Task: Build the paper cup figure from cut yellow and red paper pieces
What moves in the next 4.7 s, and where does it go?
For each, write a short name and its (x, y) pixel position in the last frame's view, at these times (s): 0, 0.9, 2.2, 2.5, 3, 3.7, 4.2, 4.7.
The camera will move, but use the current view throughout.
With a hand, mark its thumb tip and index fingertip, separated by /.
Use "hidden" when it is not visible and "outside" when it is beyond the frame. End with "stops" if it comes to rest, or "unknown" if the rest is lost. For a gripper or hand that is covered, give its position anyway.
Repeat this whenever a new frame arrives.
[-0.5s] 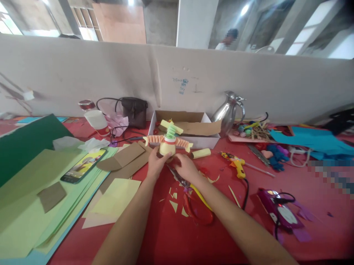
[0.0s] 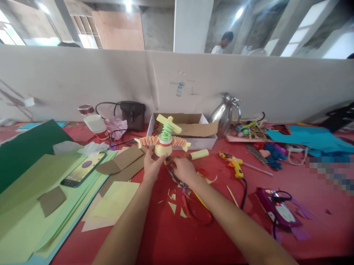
paper cup figure with spring arms: (164, 144) (140, 154) stops
short yellow paper tube: hidden (184, 170) (193, 184) (183, 177) (176, 172) (167, 166) (166, 168) (167, 170)
scissors with red and yellow handles: (187, 191) (187, 191) (187, 191) (187, 191) (188, 189) (208, 193) (199, 203) (201, 203)
left hand: (167, 154)/(157, 145) (143, 165)/(137, 160) (196, 190)/(198, 178) (183, 180)/(184, 171) (176, 175)/(176, 167) (166, 171)/(161, 162) (168, 175)/(161, 166) (169, 176)/(163, 167)
right hand: (174, 164)/(168, 160) (188, 173)/(187, 173) (197, 188)/(196, 180) (197, 188)/(196, 176) (191, 207)/(184, 191) (206, 219)/(210, 188) (198, 218)/(198, 192) (200, 215)/(197, 190)

